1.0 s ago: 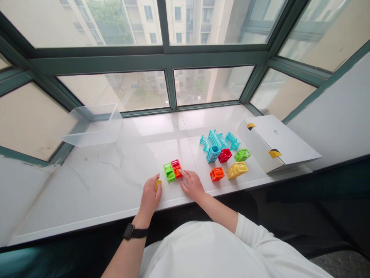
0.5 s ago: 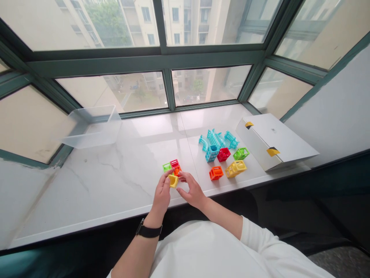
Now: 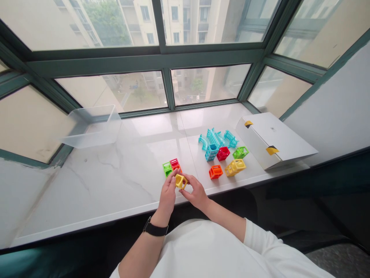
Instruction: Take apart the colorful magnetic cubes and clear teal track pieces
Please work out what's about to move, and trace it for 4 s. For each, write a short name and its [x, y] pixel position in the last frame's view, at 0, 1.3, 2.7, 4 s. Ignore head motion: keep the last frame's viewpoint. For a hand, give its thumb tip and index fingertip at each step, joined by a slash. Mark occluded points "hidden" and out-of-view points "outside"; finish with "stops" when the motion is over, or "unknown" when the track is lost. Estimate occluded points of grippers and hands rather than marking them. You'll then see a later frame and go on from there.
yellow magnetic cube: [180, 181] [245, 181] [243, 161] [244, 160]
left hand: [176, 177]/[178, 170] [236, 172]/[236, 158] [238, 169]/[237, 164] [176, 174]/[174, 164]
right hand: [181, 190]/[182, 174] [242, 186]/[248, 176] [240, 165]/[246, 157] [244, 169]/[260, 159]

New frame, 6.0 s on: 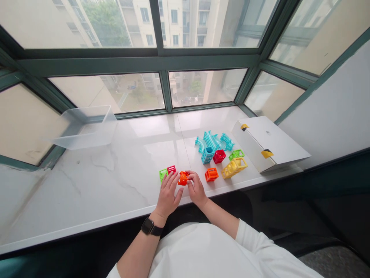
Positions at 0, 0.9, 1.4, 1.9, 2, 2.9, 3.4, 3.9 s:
orange magnetic cube: [183, 178] [201, 183] [197, 175] [210, 170] [212, 170] [213, 171] stops
left hand: [181, 188]/[181, 174] [205, 188]/[200, 176] [200, 178]/[195, 171] [211, 176]/[208, 166] [213, 176]/[211, 166] [213, 178]/[214, 166] [214, 180]/[212, 163] [167, 177]/[165, 169]
right hand: [189, 180]/[188, 180] [207, 193]/[212, 179] [207, 177]/[217, 165] [208, 178]/[212, 168] [209, 178]/[212, 168] [209, 178]/[212, 168] stops

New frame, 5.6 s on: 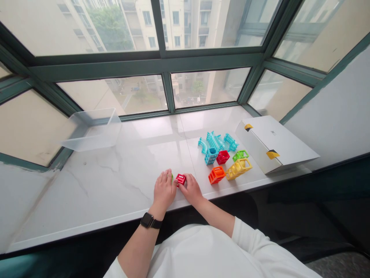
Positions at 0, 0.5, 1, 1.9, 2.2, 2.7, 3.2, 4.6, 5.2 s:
red magnetic cube: [181, 179] [195, 205] [251, 200] [232, 147] [228, 149] [227, 150] stops
left hand: [175, 180]/[171, 170] [176, 176]/[171, 167] [219, 163]/[220, 156] [230, 164]/[225, 165] [230, 164]/[224, 165] [231, 165]/[223, 165] [232, 165]/[224, 165] [232, 166]/[226, 163] [168, 176]/[163, 166]
right hand: [179, 183]/[180, 178] [194, 211]/[193, 201] [257, 204]/[244, 189] [232, 152]/[228, 144] [229, 153]/[225, 148] [229, 154]/[223, 149] [228, 154]/[223, 149] [228, 155]/[223, 152] [230, 149]/[226, 142]

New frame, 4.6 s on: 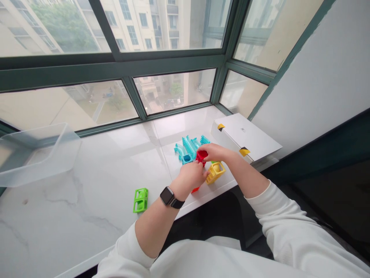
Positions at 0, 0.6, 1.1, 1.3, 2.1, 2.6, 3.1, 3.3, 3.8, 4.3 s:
green magnetic cube: [141, 195] [141, 195] [150, 199] [155, 207] [161, 205] [162, 208] [171, 221] [189, 219] [249, 173] [226, 150]
green magnetic cube: [140, 206] [140, 206] [143, 209] [146, 212] [143, 212] [140, 204] stops
left hand: [208, 172]/[202, 170] [139, 197]/[134, 186] [147, 208]/[147, 194] [150, 215]/[153, 199] [149, 209]/[145, 202] [155, 212]/[156, 198] [162, 213]/[167, 202] [178, 207]/[182, 200] [216, 181]/[219, 169] [223, 176]/[225, 161]
right hand: [204, 160]/[199, 157] [204, 155]/[199, 148] [170, 221]/[159, 215] [160, 220]/[153, 199] [161, 211]/[163, 198] [162, 214]/[163, 199] [176, 226]/[176, 209] [186, 234]/[194, 204] [234, 179]/[245, 158] [220, 155]/[223, 143]

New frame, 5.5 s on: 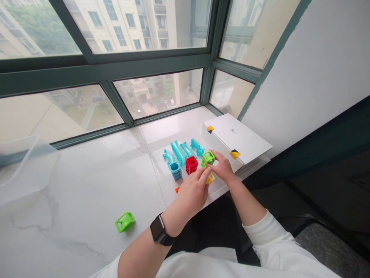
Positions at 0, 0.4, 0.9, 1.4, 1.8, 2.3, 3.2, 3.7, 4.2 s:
green magnetic cube: [125, 222] [125, 222] [125, 222] [125, 222] [123, 229] [126, 229] [180, 235] [213, 151] [210, 152]
left hand: [206, 184]/[214, 169] [206, 184]/[214, 169] [206, 190]/[213, 171] [128, 225]/[121, 212] [121, 234]/[121, 221] [128, 227]/[136, 221] [163, 232]/[177, 219] [138, 220]/[141, 214] [139, 219]/[143, 216]
right hand: [207, 163]/[208, 150] [206, 164]/[208, 150] [206, 164]/[208, 152] [207, 166]/[210, 151] [222, 178]/[228, 168] [177, 225]/[173, 213] [179, 236]/[179, 210] [210, 158]/[214, 143] [207, 158]/[211, 144]

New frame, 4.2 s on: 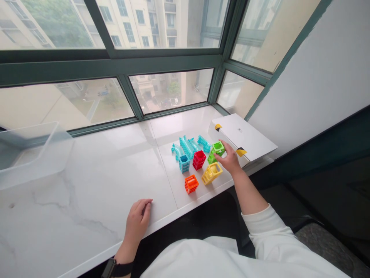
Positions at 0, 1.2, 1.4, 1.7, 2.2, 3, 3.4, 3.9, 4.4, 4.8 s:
right hand: [215, 153]/[219, 140] [215, 154]/[218, 142] [214, 155]/[216, 147] [217, 163]/[222, 151] [222, 172]/[221, 169] [185, 193]/[195, 178] [189, 193]/[197, 181] [189, 195]/[196, 183] [196, 195]/[199, 188] [206, 183]/[215, 174]

